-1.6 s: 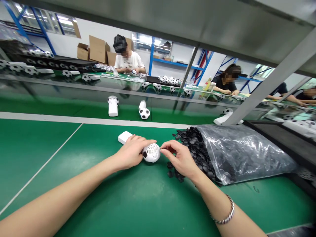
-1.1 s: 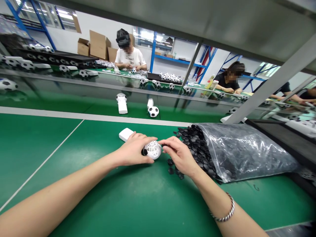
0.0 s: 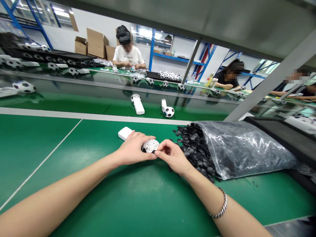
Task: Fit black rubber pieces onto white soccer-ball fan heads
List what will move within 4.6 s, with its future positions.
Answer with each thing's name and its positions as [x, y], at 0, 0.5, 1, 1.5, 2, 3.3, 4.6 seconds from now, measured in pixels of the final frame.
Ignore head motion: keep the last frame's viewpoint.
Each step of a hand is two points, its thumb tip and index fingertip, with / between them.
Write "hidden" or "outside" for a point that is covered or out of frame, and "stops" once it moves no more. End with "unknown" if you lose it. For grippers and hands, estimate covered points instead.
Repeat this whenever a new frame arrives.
white soccer-ball handheld fan: [145, 144] [146, 145] [148, 143] [149, 144] [150, 143] [155, 142] [155, 142]
black rubber pentagon piece: [154, 152] [153, 153] [147, 154] [146, 153] hidden hidden hidden
black rubber pentagon piece: hidden hidden [171, 141] [156, 153] [155, 152] [145, 151] [141, 149]
left hand: [157, 157]/[156, 139] [156, 161]/[155, 140] [156, 160]/[158, 143] [155, 161]/[159, 145] [155, 155]/[158, 145] [152, 157]/[155, 140] [147, 154]/[154, 140]
right hand: [156, 153]/[160, 152] [169, 142]/[170, 141] [173, 141]/[174, 142] [159, 152]/[158, 152] [155, 152]/[161, 151] [174, 143]/[174, 142] [158, 151]/[155, 151]

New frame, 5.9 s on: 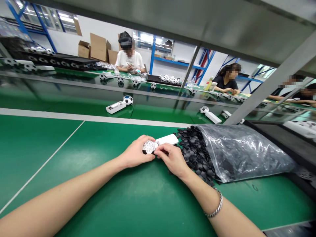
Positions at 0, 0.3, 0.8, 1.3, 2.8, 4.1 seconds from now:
white soccer-ball handheld fan: [157, 144] [157, 144] [158, 144] [158, 143] [158, 143] [149, 128]
left hand: [154, 156]/[156, 142] [153, 155]/[156, 143] [154, 155]/[156, 143] [153, 155]/[156, 143] [152, 152]/[155, 142] [149, 134]/[145, 126]

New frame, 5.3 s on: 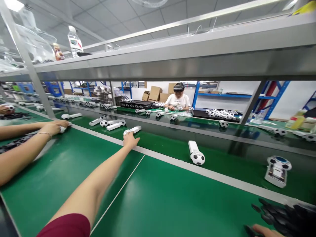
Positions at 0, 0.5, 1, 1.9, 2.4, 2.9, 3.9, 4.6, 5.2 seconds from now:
white soccer-ball handheld fan: [132, 132] [139, 131] [157, 154] outside outside outside outside outside outside
black rubber pentagon piece: hidden hidden hidden [256, 234] outside [232, 236] [216, 227] stops
left hand: [139, 138]/[134, 132] [139, 137]/[137, 131] [158, 167]/[158, 156] outside/[222, 211] outside/[222, 202] outside/[224, 205] [205, 214]/[228, 210] outside/[227, 210] outside/[233, 216]

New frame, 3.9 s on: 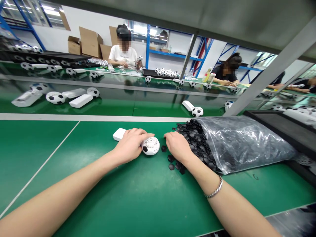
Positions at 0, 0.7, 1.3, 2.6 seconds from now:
black rubber pentagon piece: hidden [154, 151] [154, 149] [145, 152]
left hand: [138, 145]/[154, 136] [157, 156]/[154, 136] [156, 153]/[156, 138] [146, 156]/[156, 139]
right hand: [167, 139]/[164, 139] [156, 151]/[158, 150] [156, 148]/[158, 141] [161, 148]/[159, 148]

